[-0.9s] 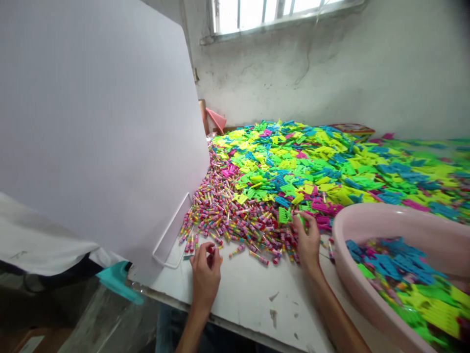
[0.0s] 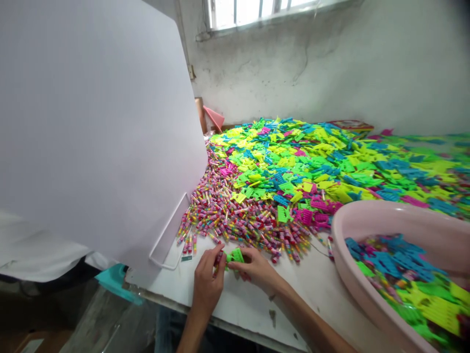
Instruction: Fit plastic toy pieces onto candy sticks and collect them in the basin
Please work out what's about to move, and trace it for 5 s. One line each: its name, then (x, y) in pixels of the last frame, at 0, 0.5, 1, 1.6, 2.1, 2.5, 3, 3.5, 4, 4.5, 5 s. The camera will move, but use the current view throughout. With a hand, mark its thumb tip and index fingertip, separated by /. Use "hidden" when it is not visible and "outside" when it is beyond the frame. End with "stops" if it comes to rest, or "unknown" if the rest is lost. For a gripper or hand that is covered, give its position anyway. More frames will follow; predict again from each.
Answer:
green plastic toy piece: (236, 257) (243, 247) (239, 250) (242, 248) (238, 255) (237, 257) (238, 258) (237, 261) stops
left hand: (223, 257)/(225, 246) (228, 259)/(230, 250) (225, 257)/(228, 251) (228, 259)/(230, 252) (223, 255)/(225, 251) (222, 254)/(225, 249) (226, 257)/(229, 253) (226, 256)/(227, 256) (228, 262)/(231, 265) (226, 261)/(230, 257) (226, 259)/(231, 259)
right hand: (226, 263)/(234, 262) (237, 242)/(239, 244) (232, 248)/(229, 242) (233, 255)/(234, 240) (229, 263)/(234, 260) (227, 263)/(232, 262) (227, 260)/(231, 260) (227, 262)/(232, 264) (231, 266)/(232, 266) (232, 261)/(236, 264) (230, 259)/(235, 262)

